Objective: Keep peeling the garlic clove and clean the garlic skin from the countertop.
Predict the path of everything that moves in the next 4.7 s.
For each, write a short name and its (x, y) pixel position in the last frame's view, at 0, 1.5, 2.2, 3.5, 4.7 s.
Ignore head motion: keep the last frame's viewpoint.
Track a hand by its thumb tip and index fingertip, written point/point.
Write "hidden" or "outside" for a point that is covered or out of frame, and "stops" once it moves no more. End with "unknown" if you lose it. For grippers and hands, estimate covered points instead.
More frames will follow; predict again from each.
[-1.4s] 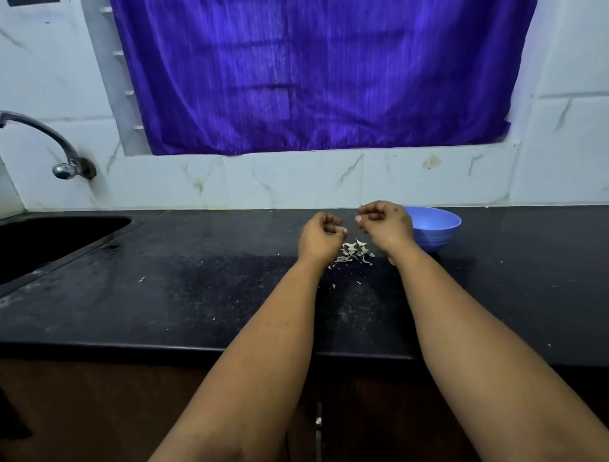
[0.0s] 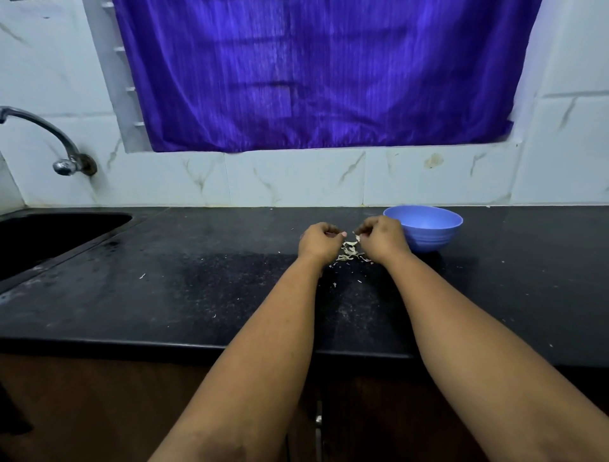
garlic clove: hidden hidden hidden (334, 231) (348, 221)
left hand: (345, 233)/(341, 234) (323, 228)/(315, 232) (310, 230)/(309, 235) (307, 227)/(294, 221) (350, 220)/(345, 218)
right hand: (366, 234)/(358, 233) (338, 244)/(338, 239) (332, 243)/(328, 245) (336, 226)/(336, 229) (348, 219)/(349, 216)

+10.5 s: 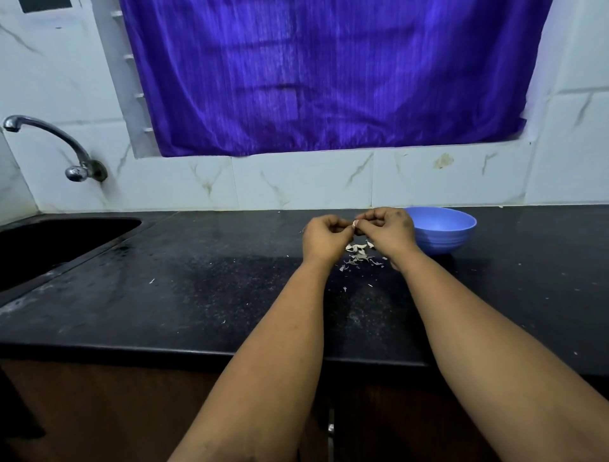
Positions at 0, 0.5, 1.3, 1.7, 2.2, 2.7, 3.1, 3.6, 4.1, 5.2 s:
right hand: (357, 222)/(356, 220) (359, 221)/(357, 218) (358, 224)/(355, 217) (361, 222)/(359, 214) (352, 220)/(357, 219) (354, 223)/(365, 210) (354, 222)/(364, 208) (353, 225)/(362, 213) (355, 226)/(363, 215) (350, 224)/(349, 221)

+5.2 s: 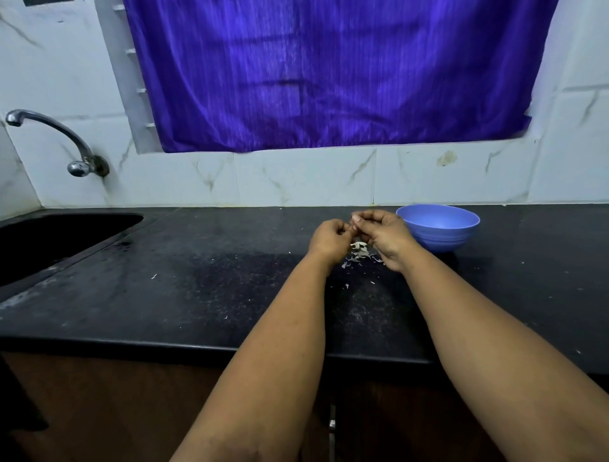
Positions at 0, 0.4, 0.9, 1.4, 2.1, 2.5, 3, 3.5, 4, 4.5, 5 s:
left hand: (354, 226)/(353, 237) (335, 230)/(340, 231) (324, 221)/(321, 229) (318, 217)/(303, 216) (348, 221)/(347, 220) (350, 221)/(347, 213) (349, 218)/(353, 216) (348, 215)/(349, 216) (352, 219)/(355, 216) (352, 220)/(354, 217) (349, 215)/(349, 211)
right hand: (352, 221)/(351, 218) (359, 227)/(359, 226) (346, 242)/(343, 244) (347, 240)/(342, 246) (348, 223)/(347, 221) (350, 221)/(351, 222) (353, 217)/(350, 221) (352, 214)/(361, 212) (354, 216)/(360, 214) (354, 213)/(354, 216) (354, 211)/(353, 214)

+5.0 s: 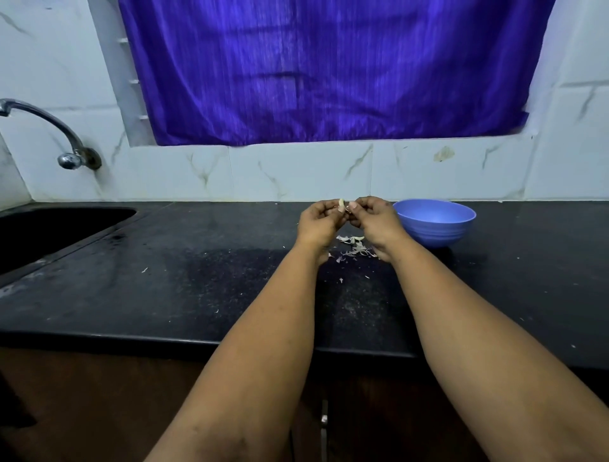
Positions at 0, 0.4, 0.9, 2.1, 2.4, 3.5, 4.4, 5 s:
garlic clove: (342, 205) (340, 203) (322, 203) (349, 212) (351, 213) (346, 211) (345, 208) (348, 212)
left hand: (344, 209)/(344, 204) (343, 212)/(346, 203) (324, 210)/(331, 206) (349, 215)/(350, 216) (351, 216)/(352, 217) (347, 212)/(346, 209) (346, 207)/(344, 206) (351, 220)/(347, 211)
right hand: (350, 205)/(348, 208) (351, 207)/(357, 201) (371, 205)/(366, 211) (350, 209)/(369, 189) (351, 211)/(368, 189) (351, 205)/(362, 194) (351, 217)/(360, 206) (358, 226)/(356, 223)

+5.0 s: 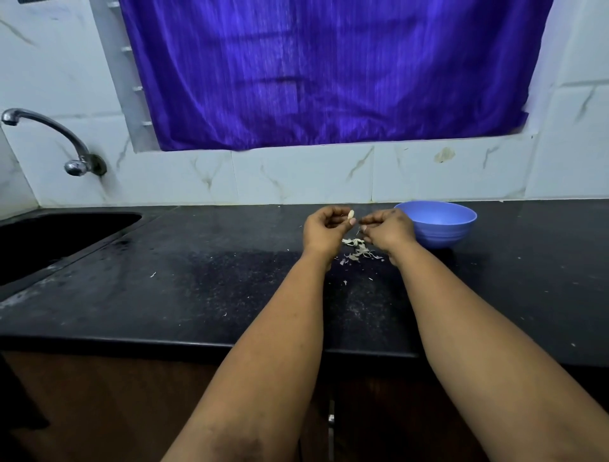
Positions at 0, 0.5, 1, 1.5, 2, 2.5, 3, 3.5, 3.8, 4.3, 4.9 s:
right hand: (361, 229)/(359, 225) (349, 218)/(349, 215) (355, 220)/(361, 217) (353, 215)/(355, 212) (349, 215)/(356, 211) (349, 215)/(355, 211) (350, 215)/(352, 214) (349, 214)/(353, 214) (350, 216)/(358, 204) (353, 213)/(366, 197) (366, 208)/(361, 203)

